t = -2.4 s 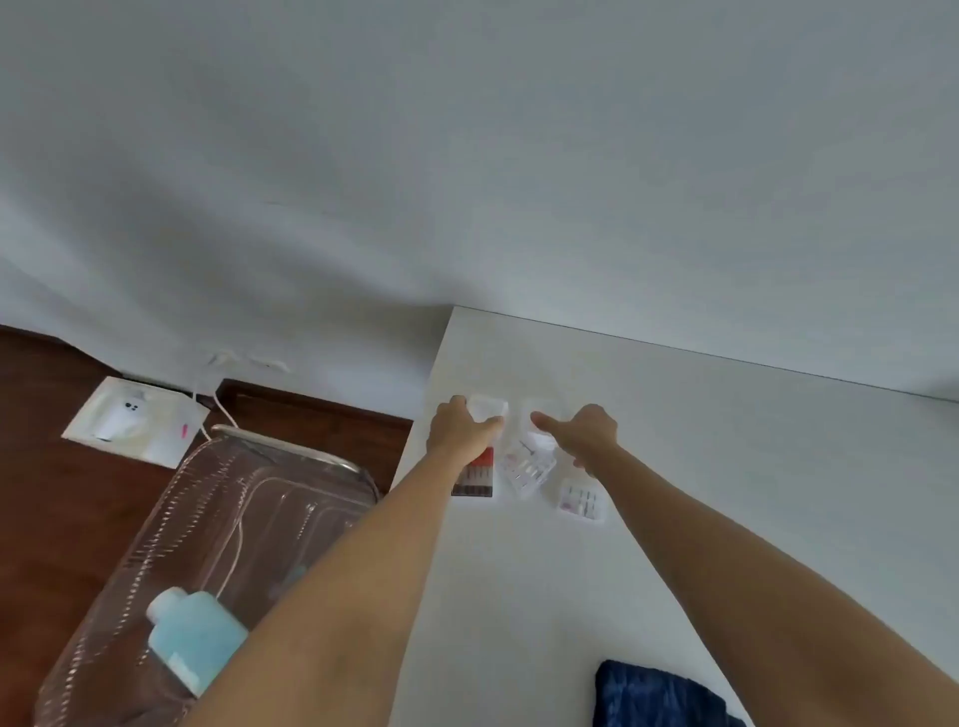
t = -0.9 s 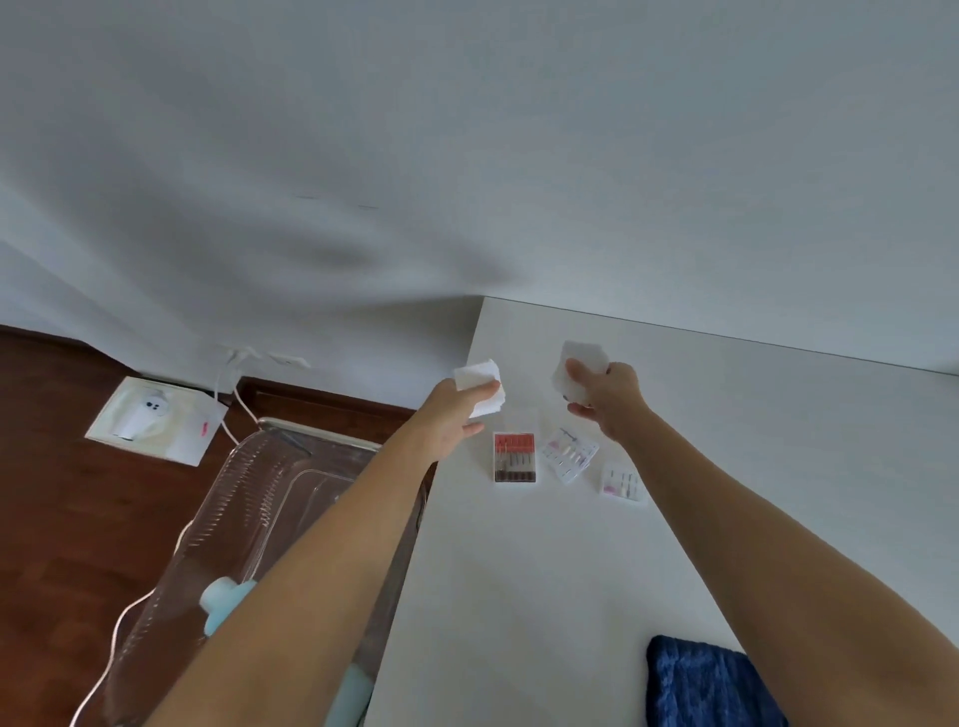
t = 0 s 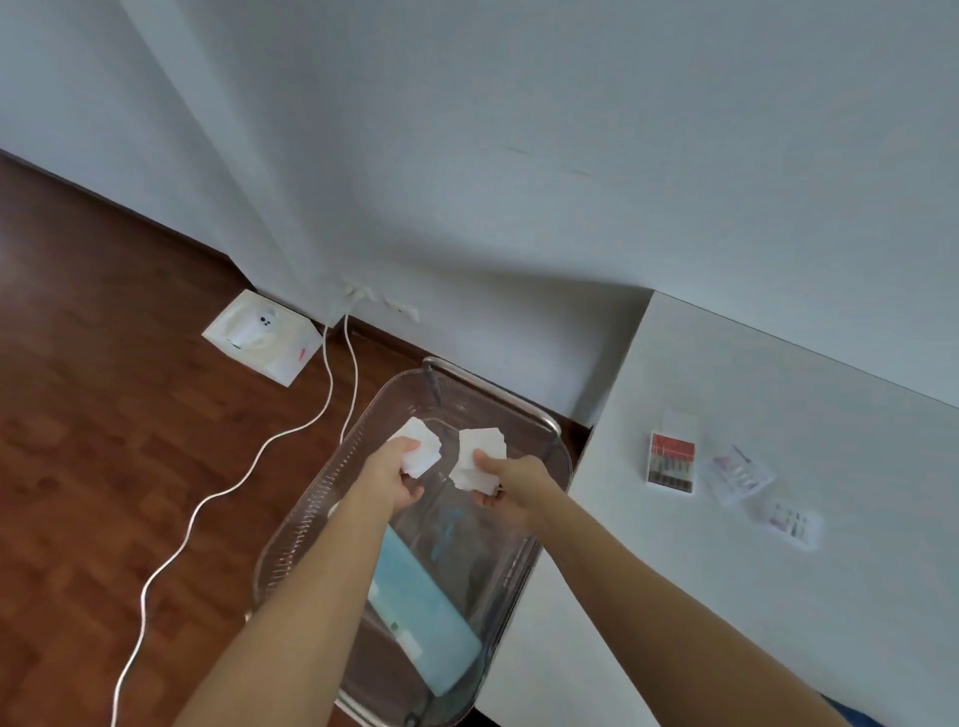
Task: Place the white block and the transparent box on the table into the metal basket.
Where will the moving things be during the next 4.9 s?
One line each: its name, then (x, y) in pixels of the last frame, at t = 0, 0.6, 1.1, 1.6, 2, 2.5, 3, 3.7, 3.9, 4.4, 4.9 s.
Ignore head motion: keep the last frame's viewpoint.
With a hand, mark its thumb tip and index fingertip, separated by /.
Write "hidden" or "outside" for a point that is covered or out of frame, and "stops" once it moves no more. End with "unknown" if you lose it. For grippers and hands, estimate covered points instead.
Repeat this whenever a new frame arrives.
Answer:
white square block: (415, 445) (419, 422) stops
white square block: (478, 457) (464, 440) (460, 434) stops
thin white square pad: (680, 424) (680, 424) (680, 424) (680, 424) (680, 424) (680, 424) (680, 424) (677, 425) (676, 425) (670, 387) (459, 423)
clear box with red insert: (671, 462) (671, 462) (671, 462) (671, 462) (671, 462) (671, 462) (671, 462) (669, 465) (660, 462) (589, 461) (412, 480)
left hand: (421, 449)/(422, 446) (429, 430)/(426, 428) (435, 423)/(428, 434) (414, 425)/(437, 436) (413, 421)/(434, 428) (397, 406)/(428, 418) (517, 387)/(508, 364) (677, 496)/(664, 426) (667, 494)/(651, 433) (604, 466)/(583, 446) (416, 484)/(410, 476)
right hand: (468, 457)/(476, 464) (453, 444)/(462, 451) (456, 434)/(466, 455) (467, 443)/(456, 439) (471, 444)/(457, 441) (464, 441)/(450, 443) (578, 466)/(558, 469) (680, 438)/(689, 410) (689, 444)/(691, 424) (668, 398)/(679, 386) (470, 432)/(458, 425)

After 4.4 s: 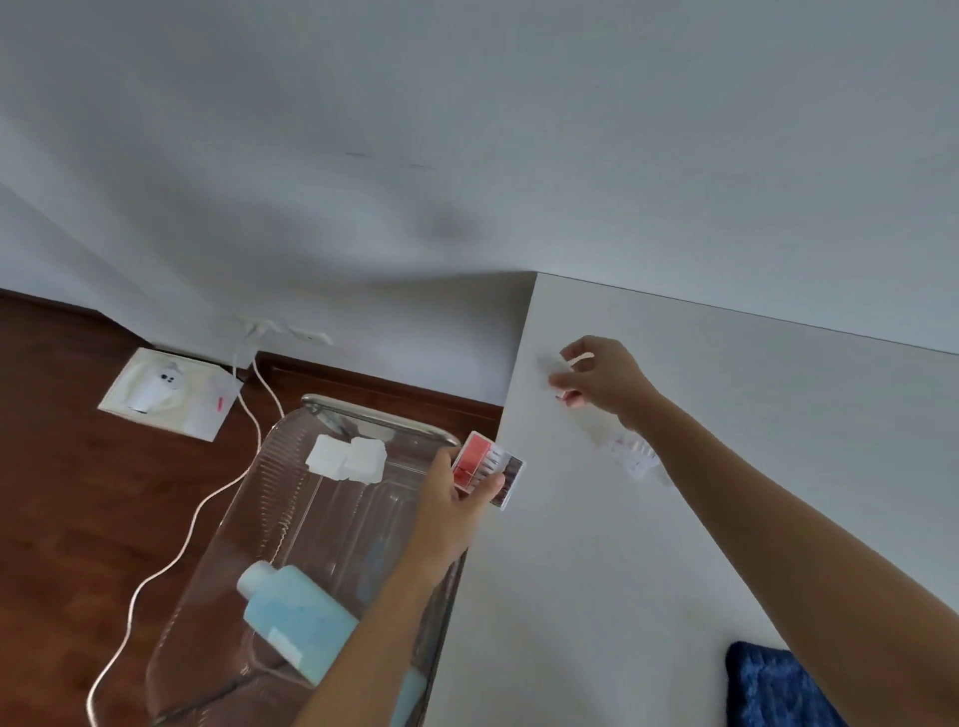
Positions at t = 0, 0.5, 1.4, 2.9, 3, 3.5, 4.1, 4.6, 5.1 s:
thin white square pad: (556, 372) (348, 459) (357, 454) hidden hidden hidden hidden hidden hidden
clear box with red insert: (487, 469) (311, 533) (339, 521) (408, 484) stops
small transparent box: (629, 448) (629, 448) (629, 448) (629, 448) (629, 448) (630, 440) (339, 502) (378, 487) (394, 480)
small transparent box: (685, 478) (685, 478) (685, 478) (697, 482) (698, 481) (719, 477) (423, 510) (439, 490) (439, 487)
left hand: (502, 471)/(480, 454) (312, 537)/(306, 529) (329, 531)/(329, 517) (577, 453)/(569, 417) (613, 459)/(617, 410) (623, 454)/(630, 414) (354, 492)/(348, 487) (388, 488)/(371, 478) (404, 488)/(377, 478)
right hand: (555, 384)/(565, 369) (363, 466)/(350, 461) (384, 444)/(376, 468) (687, 508)/(705, 465) (687, 505)/(704, 468) (691, 487)/(727, 473) (427, 525)/(415, 520) (434, 501)/(425, 508) (438, 495)/(448, 491)

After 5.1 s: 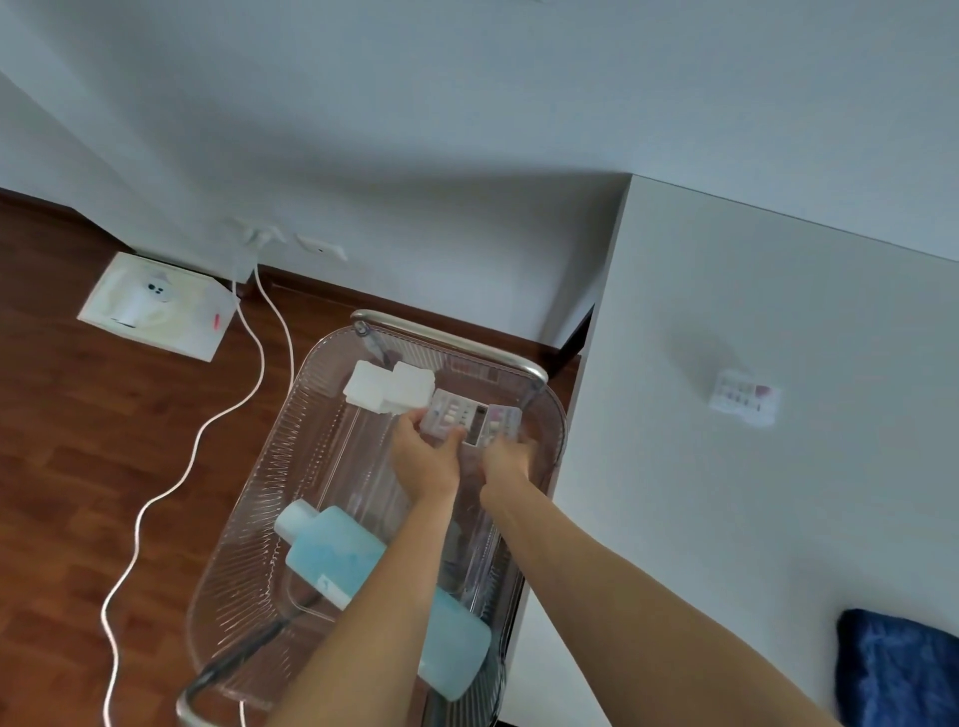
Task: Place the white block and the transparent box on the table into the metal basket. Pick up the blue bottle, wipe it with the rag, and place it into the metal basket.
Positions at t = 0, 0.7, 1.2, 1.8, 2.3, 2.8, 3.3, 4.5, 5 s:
small transparent box: (745, 397) (745, 397) (735, 393) (491, 455) (480, 416) (477, 416) (483, 426) (492, 426) (492, 426)
light blue bottle: (375, 585) (375, 585) (375, 585) (375, 585) (375, 585) (375, 585) (375, 585) (375, 614) (345, 637)
left hand: (464, 425)/(431, 413) (407, 419)/(379, 396) (346, 438)/(279, 399) (350, 448)/(287, 401) (353, 449)/(289, 401) (356, 449)/(289, 400) (359, 450)/(287, 397) (306, 506)/(315, 526) (275, 501)/(284, 516)
right hand: (500, 435)/(508, 430) (542, 437)/(534, 417) (730, 422)/(753, 364) (471, 484)/(470, 424) (476, 423)/(490, 408) (493, 414)/(487, 402) (510, 417)/(501, 407) (359, 504)/(357, 528) (356, 499)/(346, 517)

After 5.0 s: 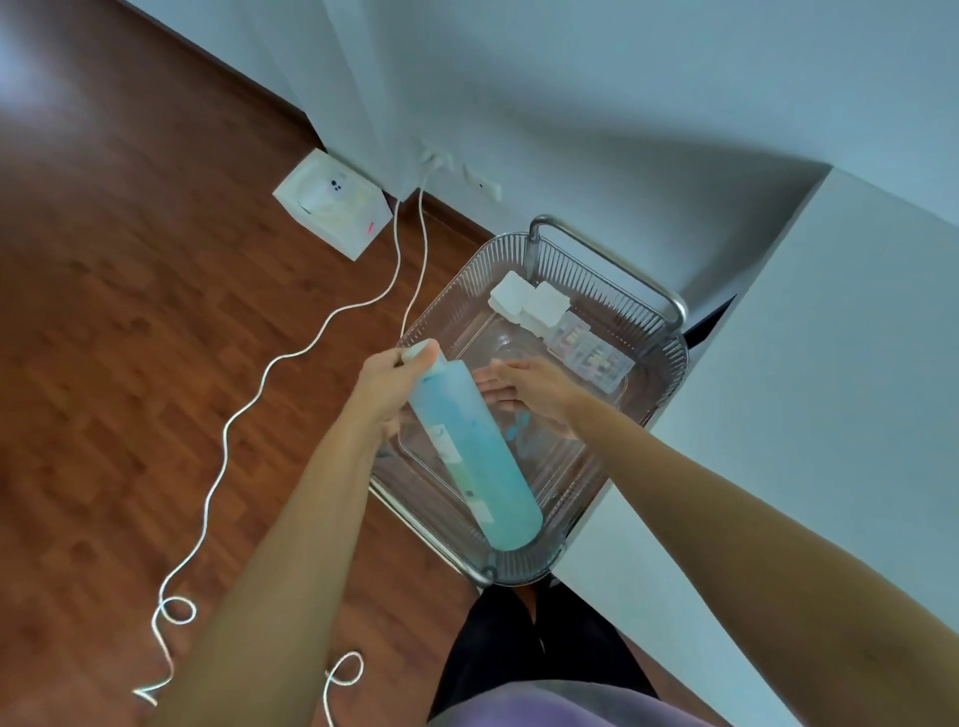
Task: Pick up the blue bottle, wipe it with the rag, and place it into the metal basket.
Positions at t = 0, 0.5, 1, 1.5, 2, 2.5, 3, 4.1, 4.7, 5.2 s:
light blue bottle: (472, 447) (450, 367) (469, 370) (515, 407) (541, 427) (492, 392) (476, 362) (487, 390) (446, 358) (409, 351)
dark blue rag: outside outside outside outside outside (865, 639) (520, 404) (537, 361) (472, 402) (455, 376)
left hand: (435, 344)/(432, 362) (437, 281)/(419, 276) (469, 318)/(438, 296) (496, 345)/(451, 333) (506, 344)/(453, 332) (436, 418)/(446, 340) (473, 396)/(483, 313) (507, 362)/(528, 312) (470, 358)/(460, 314) (440, 357)/(446, 325)
right hand: (491, 367)/(474, 382) (488, 310)/(461, 317) (551, 351)/(528, 340) (953, 656)/(934, 632) (892, 693)/outside (892, 613)/(888, 582) (535, 362)/(536, 316) (554, 305)/(528, 298) (516, 360)/(495, 323) (460, 352)/(450, 312)

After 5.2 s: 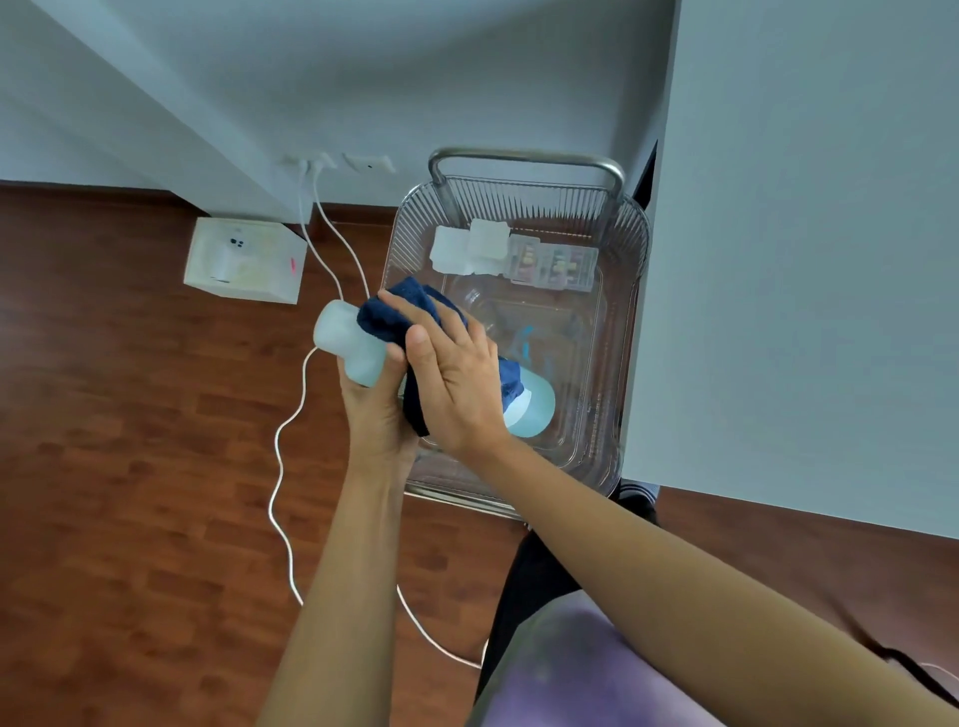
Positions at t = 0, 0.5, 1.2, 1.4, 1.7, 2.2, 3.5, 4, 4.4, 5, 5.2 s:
light blue bottle: (375, 348) (430, 336) (435, 312) (430, 324) (430, 345) (419, 353) (409, 351) (426, 378) (395, 369) (392, 377) (433, 397)
dark blue rag: (432, 348) (481, 386) (489, 357) (468, 309) (566, 405) (562, 408) (458, 340) (462, 377) (442, 384) (432, 386) (471, 420)
left hand: (408, 338)/(399, 307) (430, 319)/(413, 279) (445, 290)/(420, 267) (436, 297)/(411, 259) (374, 279)/(378, 240) (344, 269)/(367, 254) (420, 314)/(373, 286) (445, 360)/(408, 331) (413, 358)/(392, 342) (403, 360)/(390, 339) (440, 359)/(402, 335)
right hand: (423, 322)/(394, 291) (506, 345)/(486, 343) (507, 325)/(485, 333) (457, 237)/(446, 288) (487, 344)/(485, 379) (499, 328)/(482, 373) (469, 279)/(415, 306) (429, 312)/(416, 352) (443, 392)/(421, 365) (437, 354)/(414, 337) (481, 365)/(454, 391)

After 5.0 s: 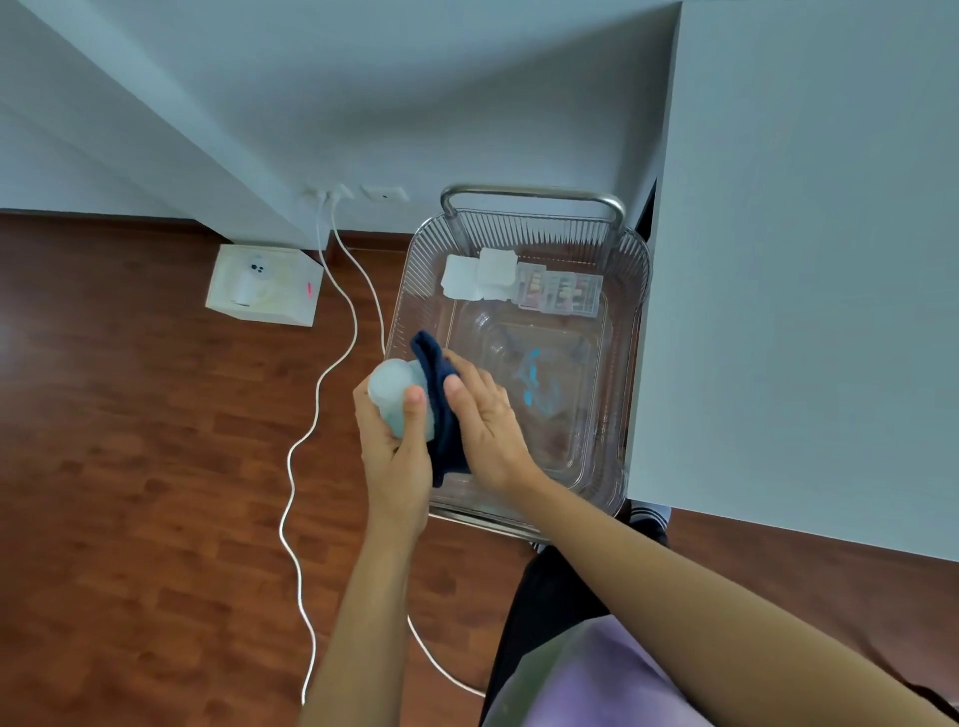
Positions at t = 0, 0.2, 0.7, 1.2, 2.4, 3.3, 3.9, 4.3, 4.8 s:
light blue bottle: (405, 399) (442, 419) (430, 427) (404, 431) (398, 432) (366, 435) (364, 411) (430, 365) (434, 361)
dark blue rag: (442, 408) (479, 441) (502, 419) (541, 349) (497, 397) (497, 361) (506, 396) (548, 390) (552, 411)
left hand: (415, 383)/(403, 363) (450, 382)/(414, 359) (427, 391)/(393, 383) (408, 417)/(351, 395) (417, 439)/(349, 447) (357, 409)/(309, 424) (347, 386)/(298, 400) (434, 338)/(380, 336) (426, 476)/(362, 516)
right hand: (447, 377)/(425, 361) (489, 387)/(463, 412) (514, 368)/(515, 403) (537, 374)/(533, 326) (504, 436)/(469, 404) (489, 395)/(453, 367) (518, 440)/(470, 424) (546, 422)/(531, 378) (551, 437)/(531, 400)

